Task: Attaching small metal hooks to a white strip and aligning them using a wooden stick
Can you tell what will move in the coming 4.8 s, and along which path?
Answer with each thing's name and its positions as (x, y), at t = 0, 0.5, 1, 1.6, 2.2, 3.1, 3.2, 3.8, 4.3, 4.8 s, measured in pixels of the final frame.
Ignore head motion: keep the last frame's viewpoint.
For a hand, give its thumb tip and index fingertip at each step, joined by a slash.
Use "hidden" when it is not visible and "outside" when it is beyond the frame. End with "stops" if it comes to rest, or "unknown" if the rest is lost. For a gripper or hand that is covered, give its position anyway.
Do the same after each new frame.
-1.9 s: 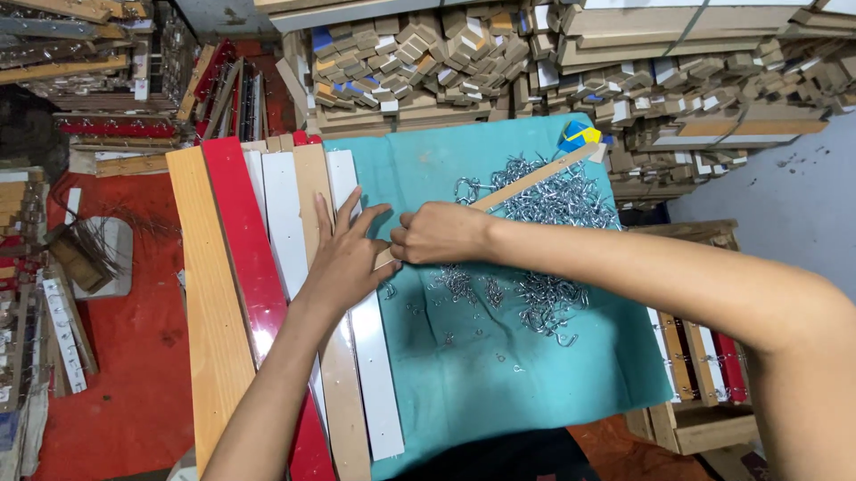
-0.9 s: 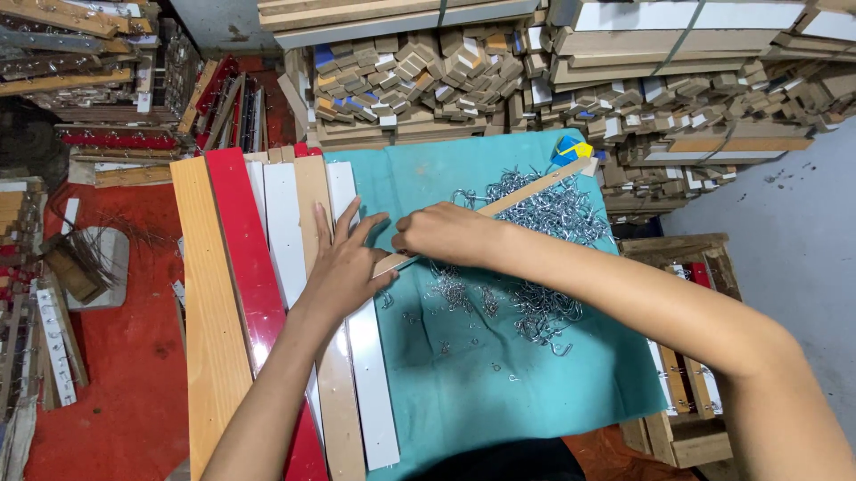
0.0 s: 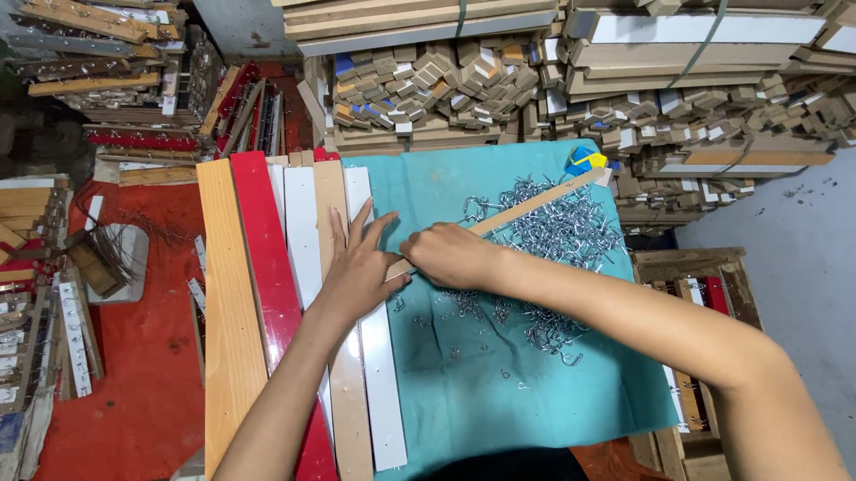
right hand: (422, 259)/(423, 261) (418, 258)/(421, 255) (422, 247)/(423, 252) (411, 256)/(415, 256) (416, 255)/(426, 257) (439, 256)/(427, 255) (438, 254)/(417, 254) (422, 247)/(422, 254) (404, 256)/(404, 258) (415, 252)/(421, 258)

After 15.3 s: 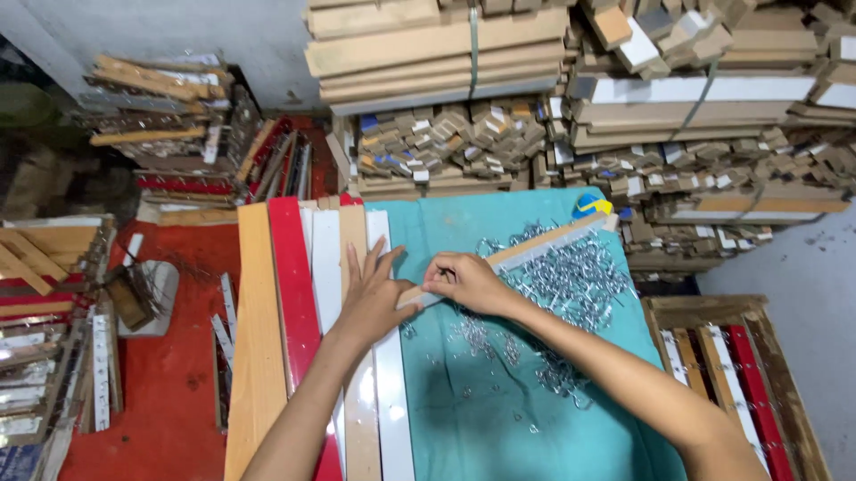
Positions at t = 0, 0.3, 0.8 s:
left hand: (421, 308)/(418, 291) (427, 304)/(422, 291) (428, 290)/(414, 287)
right hand: (427, 289)/(430, 283) (430, 291)/(432, 283) (497, 280)/(475, 261)

